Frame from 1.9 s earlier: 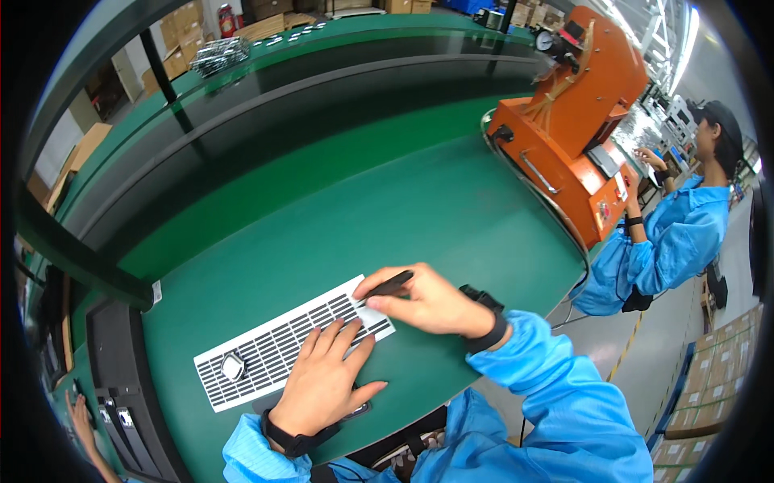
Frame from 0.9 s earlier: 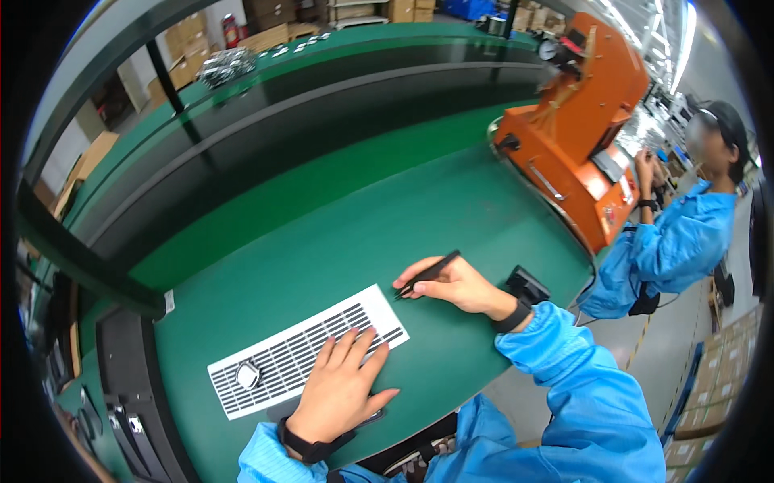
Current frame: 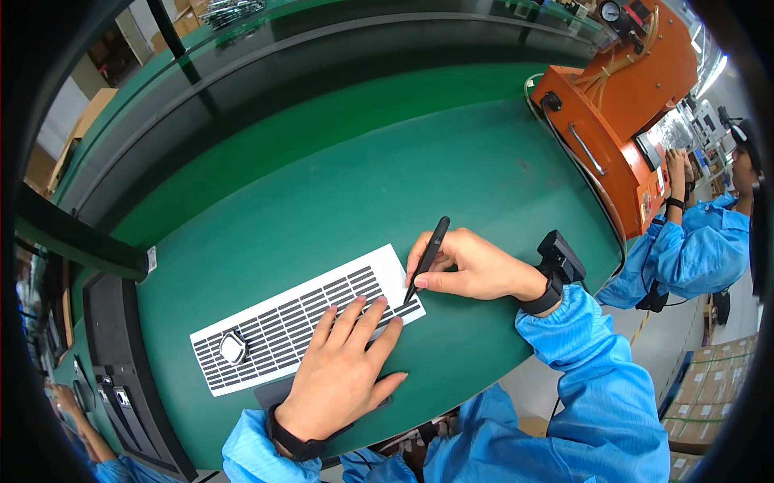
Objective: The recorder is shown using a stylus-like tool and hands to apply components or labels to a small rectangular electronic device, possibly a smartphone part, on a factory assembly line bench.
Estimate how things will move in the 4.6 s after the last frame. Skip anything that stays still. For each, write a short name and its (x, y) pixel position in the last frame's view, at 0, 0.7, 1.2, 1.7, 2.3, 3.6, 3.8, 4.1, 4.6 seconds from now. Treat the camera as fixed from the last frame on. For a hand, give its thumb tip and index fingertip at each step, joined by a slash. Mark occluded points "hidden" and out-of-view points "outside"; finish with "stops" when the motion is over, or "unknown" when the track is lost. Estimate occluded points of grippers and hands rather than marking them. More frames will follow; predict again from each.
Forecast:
black tweezers: (427, 257) (433, 244) (424, 276) (421, 277) (385, 309) (392, 316) stops
black adhesive strip: (408, 307) (410, 303) (389, 335) (389, 336) (365, 360) (358, 356) stops
phone back cover, dark inner side: (314, 394) (314, 394) (314, 394) (314, 394) (325, 395) (330, 390) stops
left hand: (398, 376)/(395, 324) (399, 373)/(393, 322) (278, 430)/(265, 401) (264, 368)/(261, 371) (373, 412)/(365, 377) (378, 415)/(357, 375) stops
right hand: (417, 282)/(410, 272) (420, 268)/(415, 262) (408, 294)/(405, 287) (409, 294)/(405, 287) (372, 338)/(371, 327) unknown

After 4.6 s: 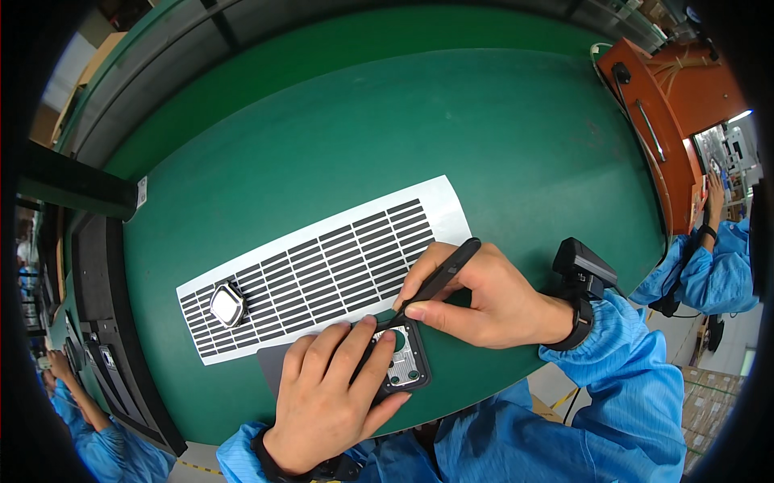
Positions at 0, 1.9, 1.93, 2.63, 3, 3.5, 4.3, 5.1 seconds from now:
black tweezers: (437, 279) (433, 278) (433, 278) (436, 271) (453, 264) (461, 239) (437, 223) (431, 365)
right hand: (413, 314)/(403, 294) (410, 311)/(411, 291) (409, 312)/(410, 292) (408, 308)/(410, 285) (423, 301)/(418, 282) (435, 265)/(430, 243) (412, 252)/(411, 235) (435, 353)/(416, 327)

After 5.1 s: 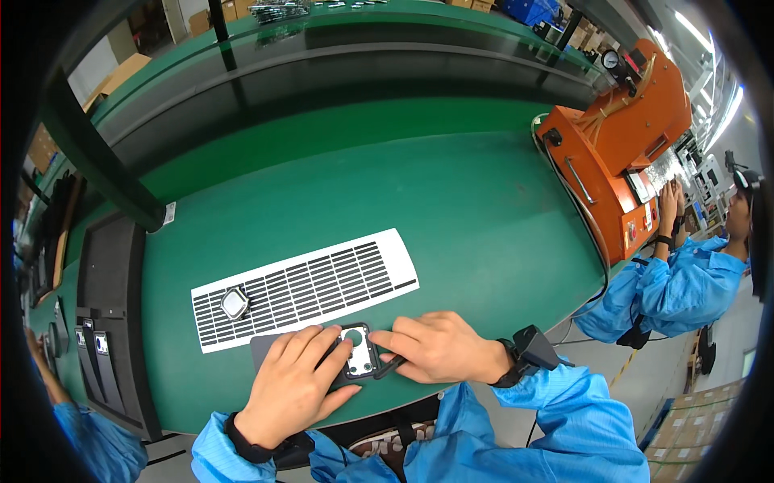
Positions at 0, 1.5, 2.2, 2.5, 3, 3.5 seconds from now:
black tweezers: (391, 366) (388, 361) (401, 351) (405, 340) (432, 305) (421, 314)
phone back cover, dark inner side: (319, 359) (321, 359) (322, 359) (319, 357) (260, 353) (91, 355)
left hand: (349, 388)/(343, 350) (353, 389)/(352, 348) (355, 390)/(353, 352) (353, 390)/(351, 349) (283, 383)/(247, 342) (108, 361)/(89, 352)
right hand: (394, 359)/(378, 332) (382, 373)/(370, 329) (387, 361)/(380, 329) (388, 343)/(388, 331) (401, 312)/(407, 311) (396, 323)/(402, 318)

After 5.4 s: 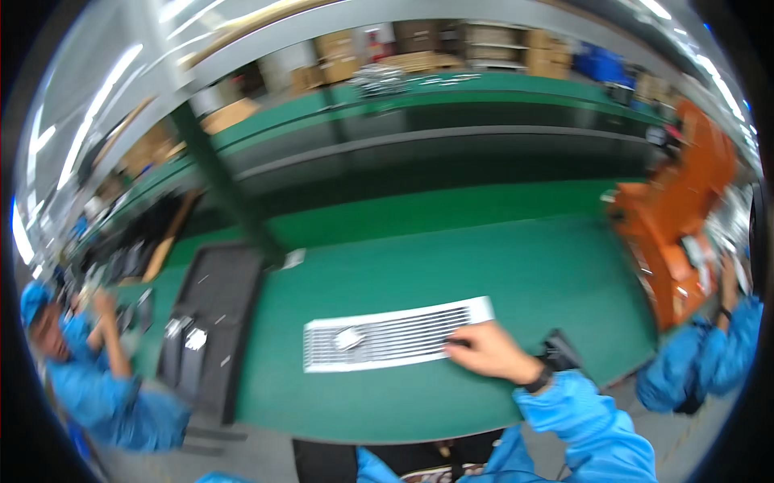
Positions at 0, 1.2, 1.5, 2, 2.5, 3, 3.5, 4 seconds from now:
black tweezers: (458, 343) (430, 337) hidden hidden hidden hidden hidden hidden
right hand: (444, 351)/(447, 348) (431, 345)/(436, 343) (425, 349)/(422, 342) stops

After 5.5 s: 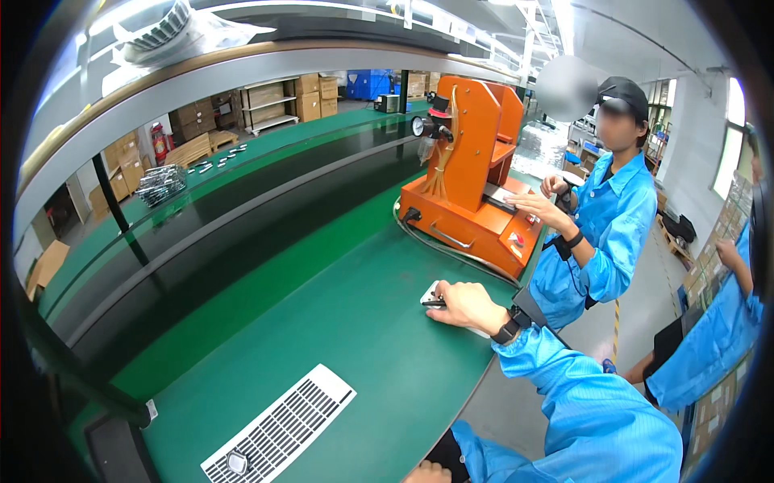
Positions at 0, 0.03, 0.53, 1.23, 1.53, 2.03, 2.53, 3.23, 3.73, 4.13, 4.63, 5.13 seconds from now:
black tweezers: (433, 303) (432, 304) (439, 296) (439, 293) (439, 293) (438, 294) (435, 293) (430, 289) (417, 295) (338, 406) (304, 363) (290, 392)
white phone back cover, dark inner side: (457, 310) (454, 312) (470, 298) (468, 298) (468, 298) (466, 300) (462, 302) (453, 304) (440, 323) (334, 450) (307, 448) hidden
small square smartwatch body: (237, 462) (237, 462) (248, 458) (219, 454) (217, 451) (225, 459) (217, 466) (217, 466) (217, 466) hidden hidden hidden
left hand: outside/(438, 480) outside/(440, 479) (262, 454)/(245, 443) (195, 458)/(205, 433) (192, 450)/(202, 428) (220, 457)/(217, 446) (270, 463)/(264, 460) (276, 461)/(272, 454) (280, 463)/(273, 455) outside/(284, 444) outside/(281, 451) outside/(303, 475)
right hand: (429, 313)/(441, 297) (429, 313)/(442, 296) (438, 302)/(445, 295) (437, 298)/(442, 292) (436, 298)/(442, 293) (435, 300)/(440, 295) (432, 299)/(436, 289) (423, 297)/(444, 289) (406, 318)/(421, 309) (347, 424)/(324, 429) (288, 383)/(293, 388) (291, 395)/(301, 392)

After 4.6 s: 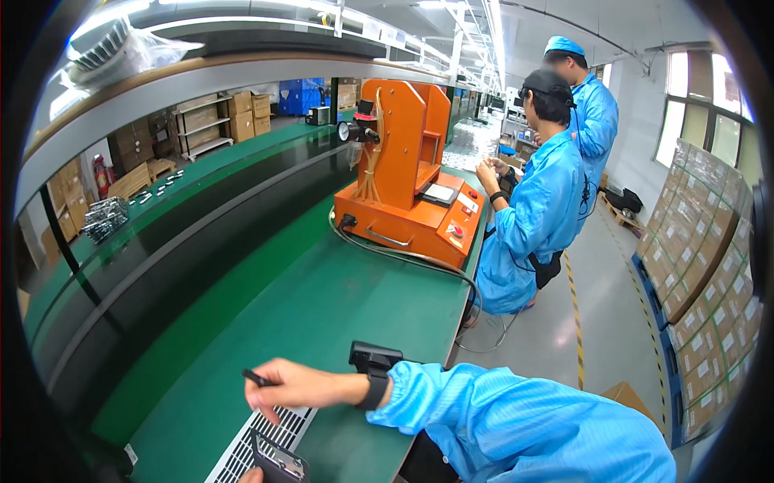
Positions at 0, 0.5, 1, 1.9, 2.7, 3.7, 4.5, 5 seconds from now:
black tweezers: (258, 379) (253, 412) (253, 415) (251, 417) (252, 420) (253, 415) (450, 360) (438, 367)
white phone back cover, dark inner side: (279, 464) hidden hidden hidden hidden hidden (318, 466) (318, 466)
left hand: outside/(258, 473) outside outside outside outside outside outside (240, 480)/(238, 480)
right hand: (246, 400)/(253, 406) (255, 416)/(264, 411) (254, 426)/(256, 418) (254, 420)/(265, 416) (253, 421)/(270, 418) (251, 419)/(267, 414) (433, 361)/(439, 361) (427, 368)/(424, 362)

